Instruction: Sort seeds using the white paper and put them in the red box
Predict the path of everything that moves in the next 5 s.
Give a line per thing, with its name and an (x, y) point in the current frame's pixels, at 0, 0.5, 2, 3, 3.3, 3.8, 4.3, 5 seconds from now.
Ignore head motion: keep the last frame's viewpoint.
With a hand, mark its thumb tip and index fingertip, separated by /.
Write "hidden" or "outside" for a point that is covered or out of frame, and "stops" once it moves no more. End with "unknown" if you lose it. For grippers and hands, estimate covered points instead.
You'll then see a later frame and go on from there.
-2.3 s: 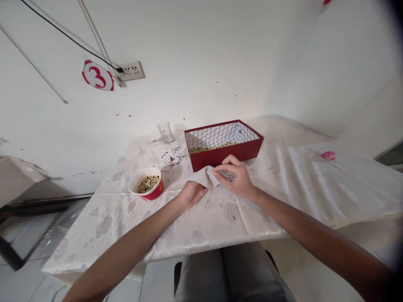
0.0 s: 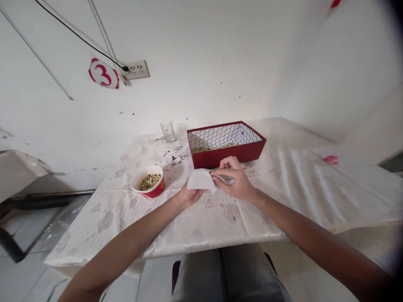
left hand: (207, 174)/(208, 168) (207, 177)/(208, 174) (211, 178)/(210, 172) (211, 180)/(209, 171) (208, 178)/(210, 174) (211, 181)/(212, 174) stops

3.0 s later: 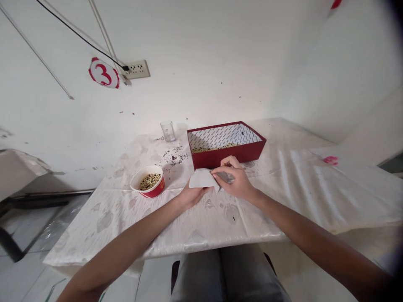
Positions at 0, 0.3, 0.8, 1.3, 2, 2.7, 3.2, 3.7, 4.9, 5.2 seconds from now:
right hand: (216, 174)/(212, 173) (216, 176)/(212, 173) (217, 174)/(213, 173) (216, 176)/(213, 175) (216, 176)/(212, 176) (215, 178)/(211, 177) (171, 176)/(170, 178) (186, 144)/(185, 144) (205, 140)/(209, 145) (201, 141)/(199, 143)

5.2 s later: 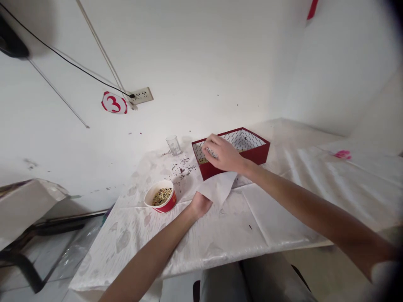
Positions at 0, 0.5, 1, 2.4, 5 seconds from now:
white paper sheet: (217, 187) (210, 184) (209, 183) (207, 182) hidden
right hand: (207, 152)/(205, 154) (220, 185)/(216, 183) stops

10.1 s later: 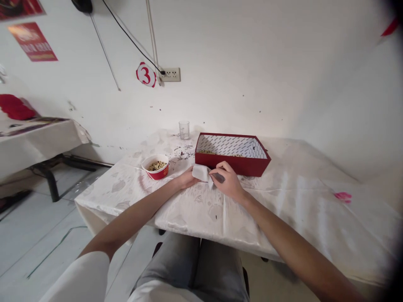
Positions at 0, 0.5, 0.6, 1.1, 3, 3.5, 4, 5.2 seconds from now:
left hand: (206, 175)/(208, 172) (208, 180)/(208, 173) (208, 180)/(208, 173) (209, 179)/(208, 173) (204, 175)/(203, 172) (202, 173)/(204, 168) (204, 170)/(206, 167) (201, 166)/(208, 168)
right hand: (213, 175)/(210, 174) (213, 174)/(211, 173) (213, 174)/(211, 173) (213, 173)/(210, 173) (199, 144)/(199, 143) (221, 164)/(221, 164) (217, 155)/(221, 155) (209, 171)/(206, 169)

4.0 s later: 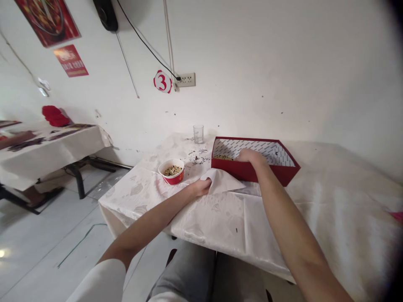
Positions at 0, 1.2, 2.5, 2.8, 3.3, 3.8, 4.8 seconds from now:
white paper sheet: (222, 181) (218, 176) stops
left hand: (222, 176)/(224, 172) (220, 171)/(226, 174) (220, 175)/(222, 171) (222, 176)/(223, 172) (223, 177)/(225, 176) (222, 176)/(224, 175) (220, 176)/(216, 178)
right hand: (236, 160)/(240, 160) (228, 178)/(225, 176) stops

